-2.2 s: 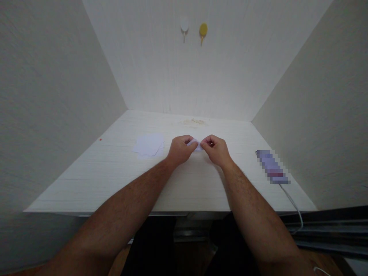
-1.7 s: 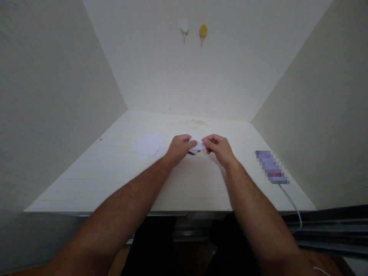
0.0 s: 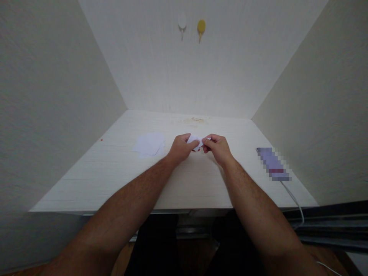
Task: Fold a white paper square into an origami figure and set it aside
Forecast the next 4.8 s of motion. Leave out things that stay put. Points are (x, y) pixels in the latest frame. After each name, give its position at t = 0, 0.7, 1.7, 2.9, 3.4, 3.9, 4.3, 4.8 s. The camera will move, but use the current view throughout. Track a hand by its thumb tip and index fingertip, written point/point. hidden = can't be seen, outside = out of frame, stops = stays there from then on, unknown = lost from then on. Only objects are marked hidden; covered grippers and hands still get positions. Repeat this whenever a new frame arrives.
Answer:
folded white origami paper: (197, 142) (197, 143) (197, 142) (201, 143) (196, 142) (201, 154) (204, 158) (205, 159)
left hand: (200, 142)/(198, 144) (202, 141)/(198, 144) (202, 140)/(198, 144) (201, 144)/(201, 138) (197, 140)/(195, 135) (200, 154)/(201, 149) (202, 163)/(206, 163) (200, 163)/(205, 162)
right hand: (202, 140)/(204, 143) (203, 139)/(204, 142) (204, 137)/(205, 141) (206, 140)/(205, 133) (202, 145)/(200, 138) (207, 157)/(205, 159) (211, 163)/(207, 166) (210, 160)/(209, 163)

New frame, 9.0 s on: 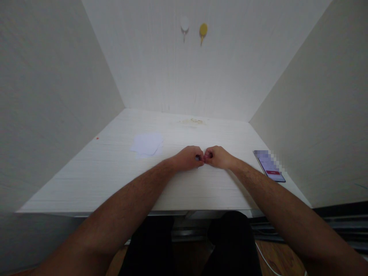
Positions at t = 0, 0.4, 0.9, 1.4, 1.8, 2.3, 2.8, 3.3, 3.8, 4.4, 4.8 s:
left hand: (202, 163)/(202, 164) (202, 164)/(202, 164) (202, 165)/(202, 163) (200, 168)/(202, 163) (200, 168)/(202, 164) (198, 159)/(205, 163) (196, 160)/(203, 162) (198, 159)/(198, 156) (195, 157)/(194, 156) stops
right hand: (206, 160)/(206, 161) (206, 161)/(206, 161) (205, 161)/(206, 161) (206, 163)/(207, 161) (208, 161)/(209, 159) (206, 162)/(210, 162) (199, 168)/(208, 163) (204, 153)/(206, 150) (201, 158)/(199, 154) stops

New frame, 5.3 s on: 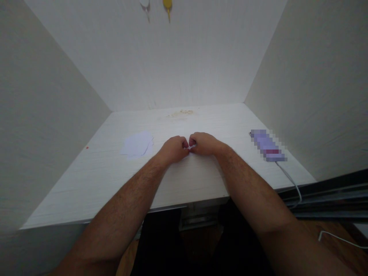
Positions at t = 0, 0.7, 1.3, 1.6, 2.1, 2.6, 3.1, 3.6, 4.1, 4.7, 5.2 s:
folded white origami paper: (190, 148) (186, 139) stops
left hand: (187, 150)/(186, 149) (185, 138)/(183, 135) (186, 133)/(184, 134) (186, 134)/(183, 133) (186, 134)/(183, 134) (185, 133)/(184, 140) (184, 132)/(183, 139) (183, 132)/(185, 135) (182, 133)/(185, 134) (185, 134)/(184, 137) (185, 135)/(186, 134)
right hand: (191, 150)/(191, 146) (187, 140)/(190, 138) (187, 136)/(189, 136) (187, 135)/(190, 134) (187, 134)/(190, 135) (186, 133)/(189, 135) (187, 135)/(186, 135) (187, 137)/(183, 138) (186, 138)/(183, 140) (186, 137)/(184, 141) (186, 135)/(189, 138)

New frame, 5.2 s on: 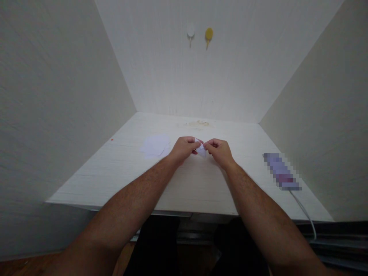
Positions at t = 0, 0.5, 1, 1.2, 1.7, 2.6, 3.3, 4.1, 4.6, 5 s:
left hand: (202, 144)/(203, 144) (202, 146)/(203, 145) (203, 142)/(199, 146) (203, 144)/(201, 145) (201, 145)/(200, 146) (204, 145)/(201, 145) (203, 143)/(200, 148) (202, 144)/(197, 147) (203, 146)/(200, 144) (202, 153)/(202, 148)

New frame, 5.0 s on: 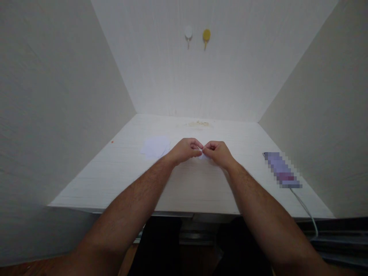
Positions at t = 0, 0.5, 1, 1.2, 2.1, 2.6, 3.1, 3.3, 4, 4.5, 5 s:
folded white origami paper: (202, 153) (202, 142) (201, 144) (201, 143) (203, 147) (203, 148) (202, 140) (203, 138) (203, 141) stops
left hand: (202, 153)/(202, 148) (202, 144)/(198, 139) (203, 146)/(201, 143) (203, 144)/(199, 142) (202, 146)/(201, 143) (203, 144)/(201, 144) (202, 143)/(197, 137) (204, 145)/(200, 138) (204, 144)/(201, 145) (203, 143)/(200, 146) (202, 141)/(201, 145)
right hand: (203, 149)/(204, 151) (205, 143)/(207, 140) (203, 146)/(205, 143) (204, 144)/(205, 141) (205, 145)/(206, 143) (207, 145)/(206, 145) (204, 143)/(208, 142) (204, 143)/(206, 145) stops

